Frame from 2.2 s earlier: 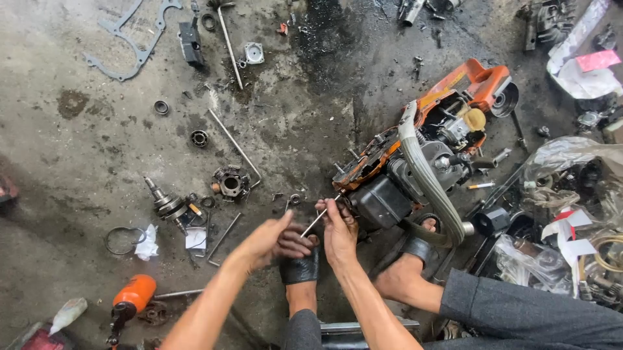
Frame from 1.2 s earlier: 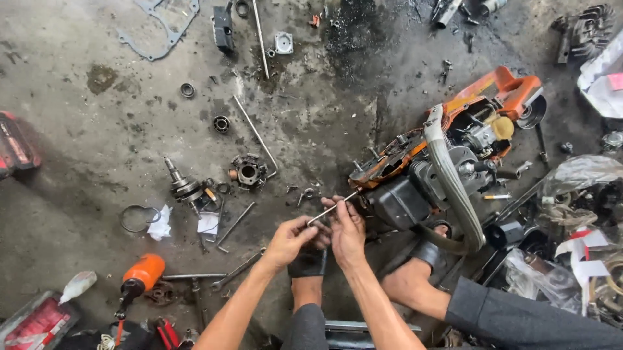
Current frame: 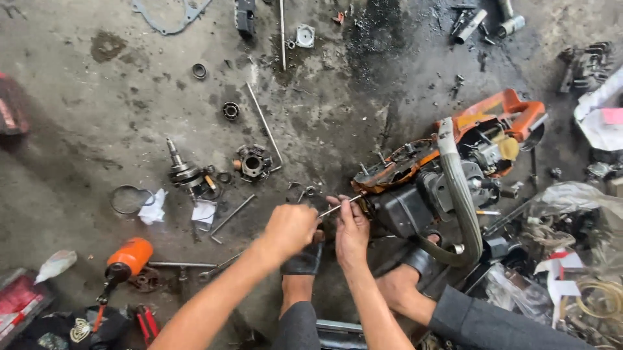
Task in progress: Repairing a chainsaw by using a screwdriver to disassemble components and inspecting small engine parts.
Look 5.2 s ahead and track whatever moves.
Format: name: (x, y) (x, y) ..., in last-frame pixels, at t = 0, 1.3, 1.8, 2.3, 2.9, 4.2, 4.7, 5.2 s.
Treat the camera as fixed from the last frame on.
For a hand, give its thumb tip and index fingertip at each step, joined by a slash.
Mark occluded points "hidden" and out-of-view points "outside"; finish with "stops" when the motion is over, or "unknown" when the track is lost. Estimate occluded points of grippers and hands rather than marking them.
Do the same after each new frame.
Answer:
silver L-shaped hex key: (333, 209) hidden (336, 243) (362, 251) (368, 244) hidden hidden hidden
left hand: (315, 223)/(306, 225) (331, 231)/(316, 240) (322, 250)/(330, 253) (351, 259)/(349, 267) (357, 253)/(358, 257) (374, 248)/(375, 242) unknown
right hand: (346, 202)/(340, 196) (238, 82)/(239, 83) (373, 261)/(374, 254) (381, 248)/(373, 244) (387, 242)/(379, 234) (390, 233)/(379, 226) unknown

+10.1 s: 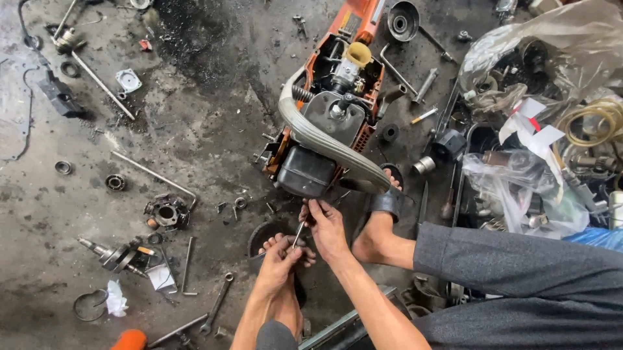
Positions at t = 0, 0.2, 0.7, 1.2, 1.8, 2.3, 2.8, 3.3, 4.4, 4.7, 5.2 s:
silver L-shaped hex key: (298, 234) (296, 227) (326, 224) (325, 224) (321, 221) (318, 213) (319, 218) (326, 224) (325, 217) (328, 217) (284, 209)
left hand: (298, 248)/(304, 239) (289, 248)/(291, 228) (304, 209)/(314, 219) (305, 208)/(313, 215) (303, 206)/(313, 214) (303, 203)/(306, 212) (304, 206)/(311, 218) (307, 207)/(316, 215) (307, 206)/(314, 217) (311, 206)/(314, 219) (263, 189)/(273, 198)
right hand: (315, 203)/(306, 204) (320, 213)/(315, 212) (345, 236)/(346, 237) (339, 241)/(342, 231) (337, 234)/(334, 226) (331, 223)/(323, 211) (339, 233)/(333, 222) (340, 241)/(342, 229) (343, 233)/(337, 215) (349, 235)/(341, 214) (297, 226)/(301, 219)

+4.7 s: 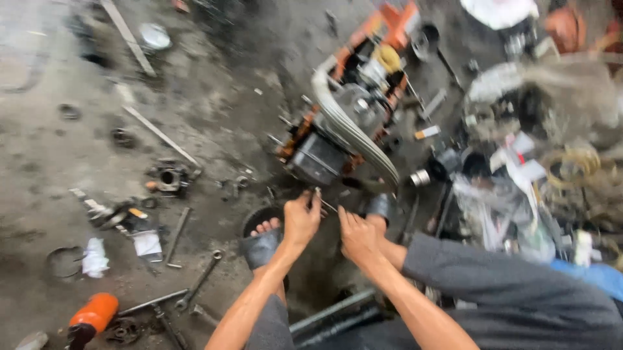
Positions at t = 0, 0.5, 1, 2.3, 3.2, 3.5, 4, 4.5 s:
silver L-shaped hex key: (330, 207) (293, 192) (294, 191) (306, 189) (291, 191) (278, 177) (293, 194) (292, 200)
left hand: (319, 193)/(319, 206) (273, 171)/(282, 180) (275, 171)/(284, 180) (282, 173)/(284, 178) (278, 171)/(284, 184) (277, 170)/(284, 182) (282, 176)/(278, 180) (272, 176)/(282, 187)
right hand: (346, 228)/(341, 207) (307, 207)/(312, 202) (304, 205)/(308, 198) (320, 203)/(318, 198) (294, 203)/(296, 196) (275, 184)/(275, 180) (300, 198)/(302, 198) (312, 222)/(311, 213)

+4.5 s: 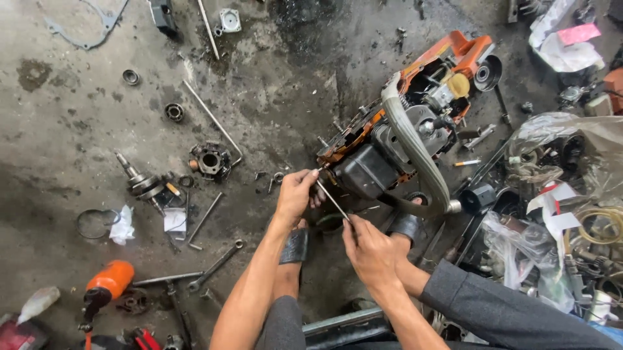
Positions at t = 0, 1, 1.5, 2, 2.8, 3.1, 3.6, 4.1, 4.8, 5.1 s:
orange chainsaw body: (404, 126) (404, 126) (404, 126) (404, 126) (404, 126) (404, 126) (404, 126) (404, 126) (406, 120) (408, 106)
silver L-shaped hex key: (332, 199) (329, 192) (327, 188) (328, 192) (334, 193) (334, 191) (334, 189) (316, 237) (276, 342) (276, 342)
left hand: (315, 172)/(321, 184) (315, 174)/(311, 182) (321, 170)/(325, 183) (318, 170)/(323, 180) (320, 172)/(325, 186) (322, 171)/(323, 184) (324, 170)/(325, 179) (320, 175)/(320, 178) (250, 231)/(230, 201) (210, 212)/(195, 186)
right hand: (351, 225)/(352, 216) (299, 152)/(300, 151) (342, 198)/(343, 197) (340, 204)/(344, 200) (337, 203)/(347, 205) (335, 200)/(343, 199) (338, 198)/(336, 194) (337, 207)/(337, 198) (420, 173)/(433, 154) (415, 154)/(430, 157)

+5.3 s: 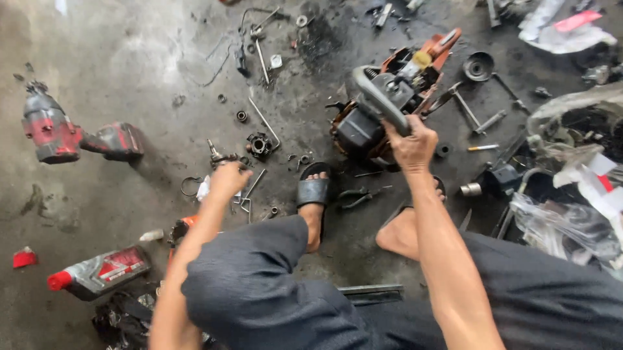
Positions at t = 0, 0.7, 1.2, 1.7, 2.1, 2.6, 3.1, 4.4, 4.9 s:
silver L-shaped hex key: (249, 210) (234, 222) (226, 228) (240, 225) (251, 222) (251, 222) (251, 222) hidden hidden
dark steel L-shaped hex key: (253, 186) (253, 186) (253, 186) (269, 171) (327, 164) (324, 159) (319, 157) hidden hidden
left hand: (248, 174)/(241, 170) (228, 231)/(223, 229) (244, 240)/(236, 237) (255, 194)/(247, 188) (311, 187)/(310, 184) (318, 168)/(323, 171) (315, 164)/(319, 168) unknown
right hand: (380, 121)/(396, 126) (364, 201)/(362, 190) (364, 193)/(365, 183) (350, 187)/(357, 181) (325, 161)/(324, 164) (323, 154)/(322, 158) (326, 151)/(323, 156) unknown

